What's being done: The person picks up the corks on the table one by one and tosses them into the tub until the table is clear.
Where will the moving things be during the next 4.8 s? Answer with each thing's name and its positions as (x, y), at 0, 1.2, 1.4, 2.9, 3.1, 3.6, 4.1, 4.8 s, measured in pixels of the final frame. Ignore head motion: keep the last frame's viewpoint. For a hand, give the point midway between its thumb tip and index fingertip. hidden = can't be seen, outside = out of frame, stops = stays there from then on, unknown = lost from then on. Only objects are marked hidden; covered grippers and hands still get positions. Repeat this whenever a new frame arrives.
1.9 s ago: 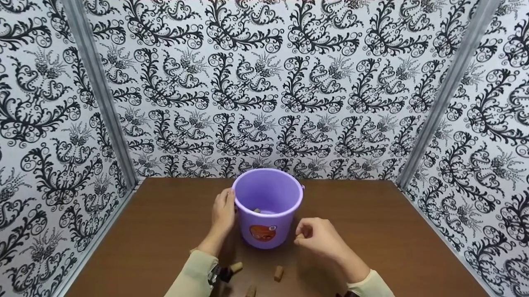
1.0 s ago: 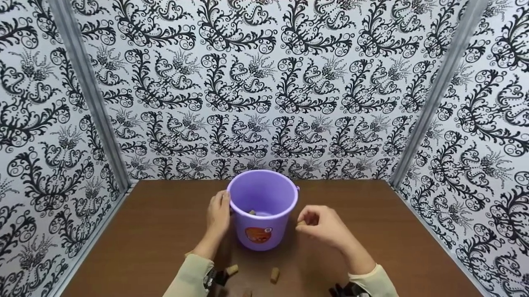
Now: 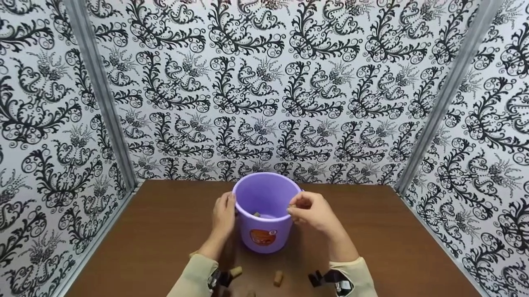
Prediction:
small tan cork: (293, 207) (277, 182) (275, 183) (269, 186) (268, 198) (269, 206) (270, 215) (270, 215)
right hand: (292, 212) (277, 181) (275, 182) (270, 186) (268, 186) (270, 182) (282, 173) (304, 187)

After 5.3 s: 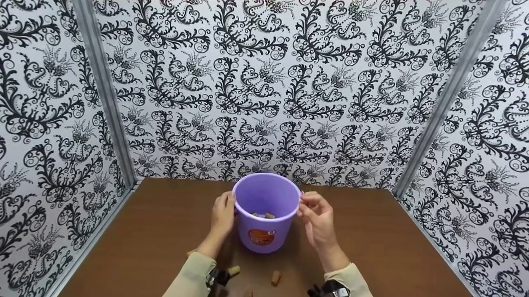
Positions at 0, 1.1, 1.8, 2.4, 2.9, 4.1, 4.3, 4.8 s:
right hand: (302, 206) (285, 239) (277, 251) (275, 256) (272, 264) (272, 283) (272, 286) (273, 287)

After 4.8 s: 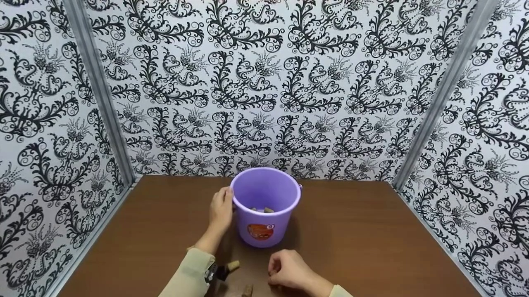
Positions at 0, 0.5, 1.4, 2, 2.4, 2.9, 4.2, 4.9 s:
small tan cork: (272, 275) (271, 275) (274, 265) (279, 252) (275, 246) (272, 230) (275, 176) (273, 176)
right hand: (273, 280) (272, 281) (275, 273) (279, 259) (272, 252) (271, 237) (274, 175) (273, 178)

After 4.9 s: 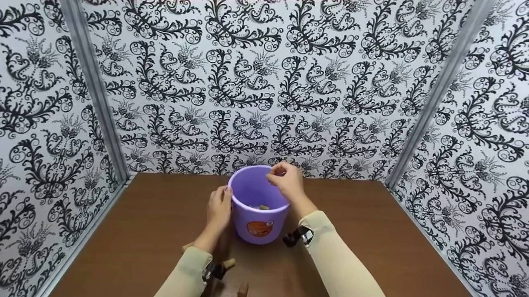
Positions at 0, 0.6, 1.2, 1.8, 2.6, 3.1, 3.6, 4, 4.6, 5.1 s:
right hand: (270, 177) (268, 181) (270, 177) (269, 177) (279, 171) (280, 171) (292, 165) (287, 179) (271, 210) (260, 236)

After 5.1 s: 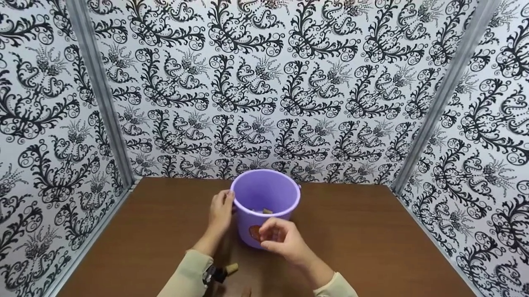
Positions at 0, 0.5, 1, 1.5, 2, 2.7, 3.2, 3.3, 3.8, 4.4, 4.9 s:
small tan cork: (246, 293) (246, 293) (246, 293) (246, 293) (246, 293) (246, 293) (247, 293) (247, 293) (247, 294) (248, 293) (251, 284)
right hand: (262, 241) (249, 266) (246, 278) (243, 289) outside outside outside outside outside outside (251, 289)

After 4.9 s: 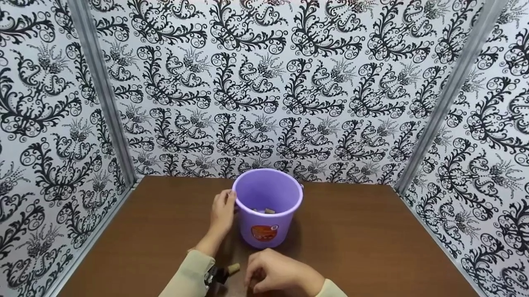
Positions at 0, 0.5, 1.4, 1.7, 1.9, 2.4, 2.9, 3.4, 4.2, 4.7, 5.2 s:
small tan cork: (253, 284) (260, 268) (276, 234) (277, 223) (280, 210) (290, 177) (283, 177) (277, 180) (274, 183) (273, 184) hidden
right hand: (252, 290) (258, 275) (275, 240) (277, 228) (280, 214) (290, 178) (282, 177) (276, 182) (272, 185) stops

